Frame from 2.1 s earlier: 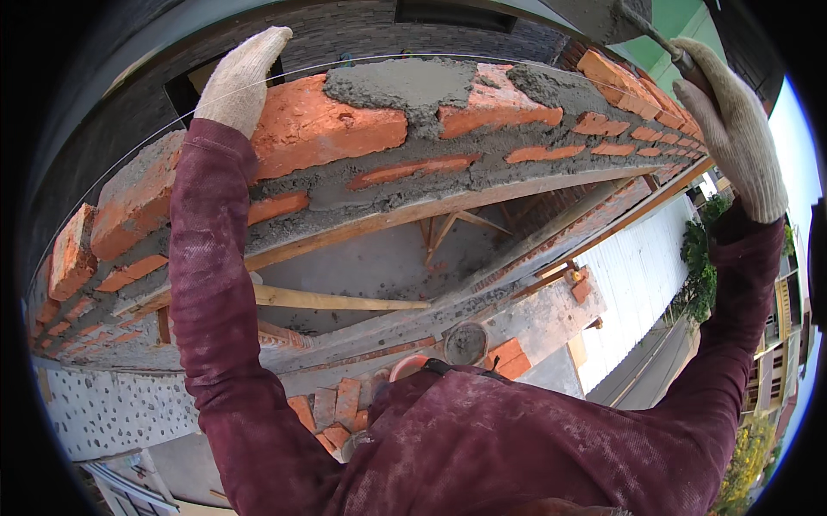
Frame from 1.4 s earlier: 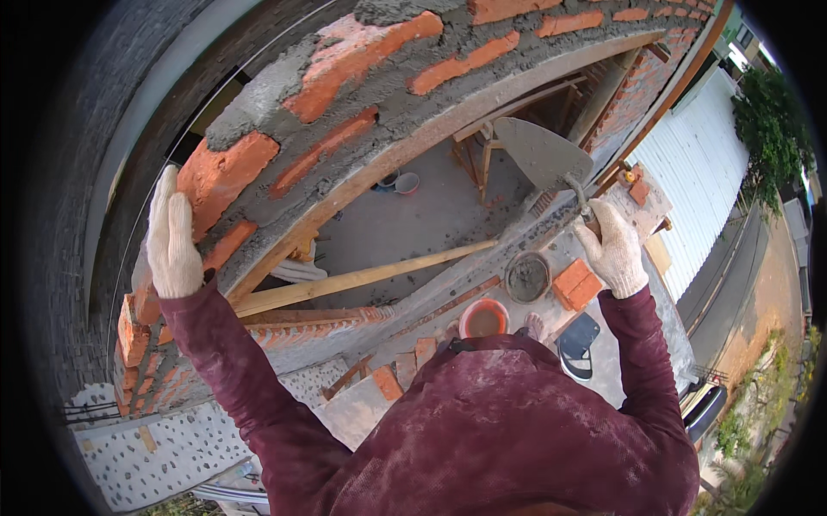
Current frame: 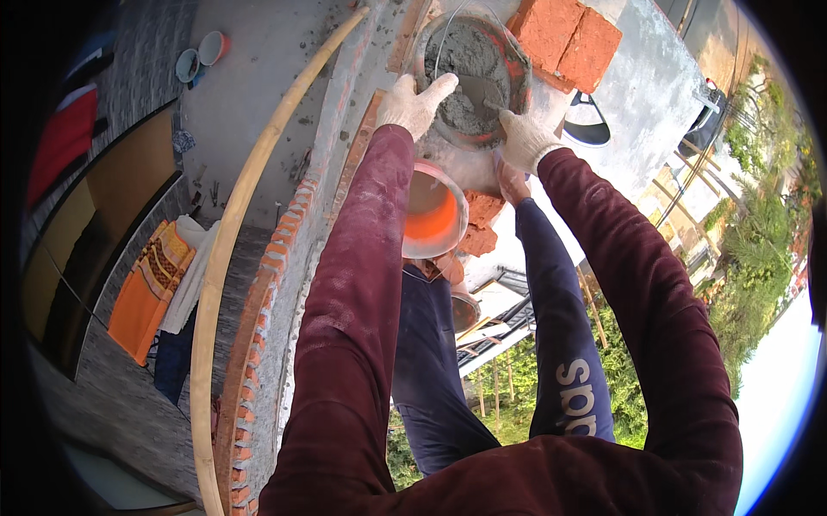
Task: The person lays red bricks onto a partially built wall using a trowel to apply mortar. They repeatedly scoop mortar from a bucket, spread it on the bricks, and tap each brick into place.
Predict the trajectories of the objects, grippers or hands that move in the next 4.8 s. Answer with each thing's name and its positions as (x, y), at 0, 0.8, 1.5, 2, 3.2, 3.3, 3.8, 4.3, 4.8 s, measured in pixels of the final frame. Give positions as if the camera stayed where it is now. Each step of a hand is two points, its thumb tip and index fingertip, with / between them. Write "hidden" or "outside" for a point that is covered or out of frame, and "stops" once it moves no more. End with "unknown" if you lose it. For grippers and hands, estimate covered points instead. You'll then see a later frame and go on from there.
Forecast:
steel trowel with wooden handle: (483, 98) (487, 120) hidden hidden hidden hidden hidden hidden hidden
mortar bucket with wire handle: (470, 80) (453, 100) (445, 104) stops
left hand: (456, 79)/(420, 94) (396, 111)/(404, 115) (307, 352)/(311, 324) (359, 379)/(365, 358) (321, 361)/(333, 343) (327, 356)/(338, 342) (309, 334)/(319, 326) (326, 374)/(332, 353) (300, 357)/(313, 353)
right hand: (505, 141)/(507, 127) (530, 169)/(523, 157) unknown

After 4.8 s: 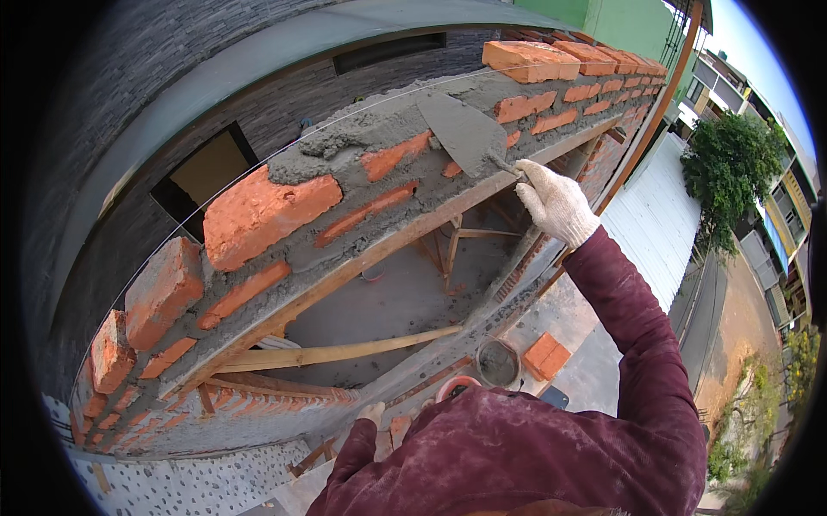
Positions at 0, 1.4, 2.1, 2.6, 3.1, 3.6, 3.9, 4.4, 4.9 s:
steel trowel with wooden handle: (468, 137) (641, 110) (513, 364) (581, 366) (574, 372) (573, 373) (564, 344) (614, 287) (582, 310)
red clay brick: (553, 360) (553, 360) (553, 360) (553, 360) (557, 369) (556, 376) (542, 356) (530, 297) (371, 158)
left hand: (382, 403)/(381, 412) (409, 418)/(409, 425) (469, 366)/(462, 363) (454, 409)/(451, 408) (459, 412)/(454, 415) (480, 400)/(468, 397) (555, 369)/(527, 356) (512, 278)/(550, 276) (344, 141)/(403, 109)
right hand: (528, 190)/(529, 167) (687, 194)/(689, 159) (520, 369)/(520, 370) (556, 381)/(561, 382) (556, 376)/(558, 377) (563, 388)/(563, 391) (550, 384)/(554, 382) (596, 326)/(595, 326) (574, 337)/(576, 338)

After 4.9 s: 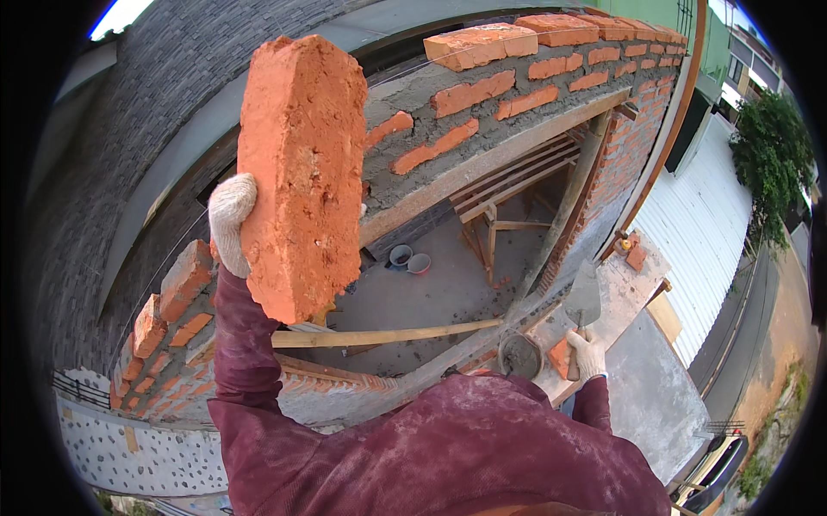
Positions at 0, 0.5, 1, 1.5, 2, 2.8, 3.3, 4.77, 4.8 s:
steel trowel with wooden handle: (581, 303) (578, 339) (574, 357) (563, 353) (559, 321) (373, 7) outside hidden hidden
red clay brick: (302, 174) (363, 81) (364, 77) (378, 86) (376, 88) (392, 84) (406, 73) (395, 77) (384, 87)
left hand: (229, 183)/(294, 138) (358, 85)/(370, 40) (362, 83)/(378, 43) (378, 93)/(391, 52) (377, 100)/(391, 49) (372, 100)/(380, 66) (375, 97)/(382, 61) (353, 115)/(352, 74) (350, 118)/(349, 78)
right hand: (571, 332)/(574, 334) (567, 367)/(569, 372) (566, 387)/(571, 391) (560, 382)/(566, 385) (559, 364)/(564, 355) outside (425, 18)/(428, 14) (410, 20)/(414, 16) (406, 27)/(409, 21)

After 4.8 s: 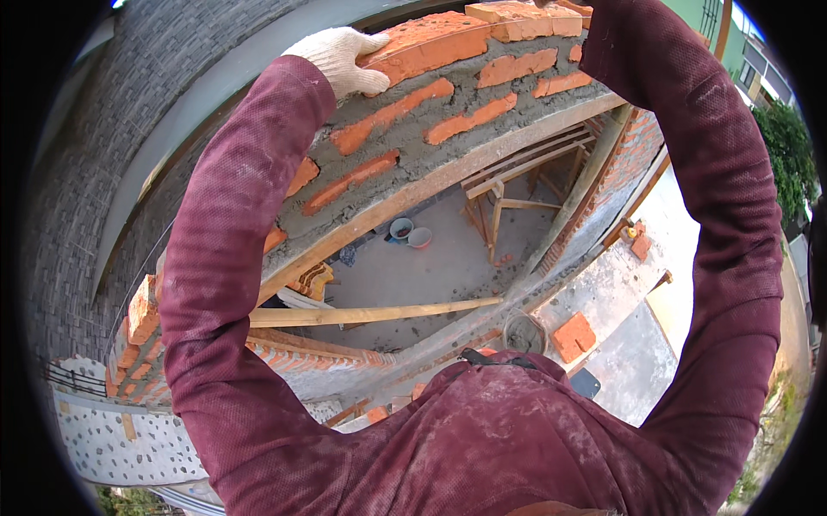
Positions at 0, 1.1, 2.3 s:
steel trowel with wooden handle: hidden (536, 111) (349, 176)
left hand: (382, 75)/(381, 32) (385, 49)/(386, 21) (362, 1)/(384, 17)
right hand: outside (493, 163)/(499, 165) (320, 220)/(303, 219)

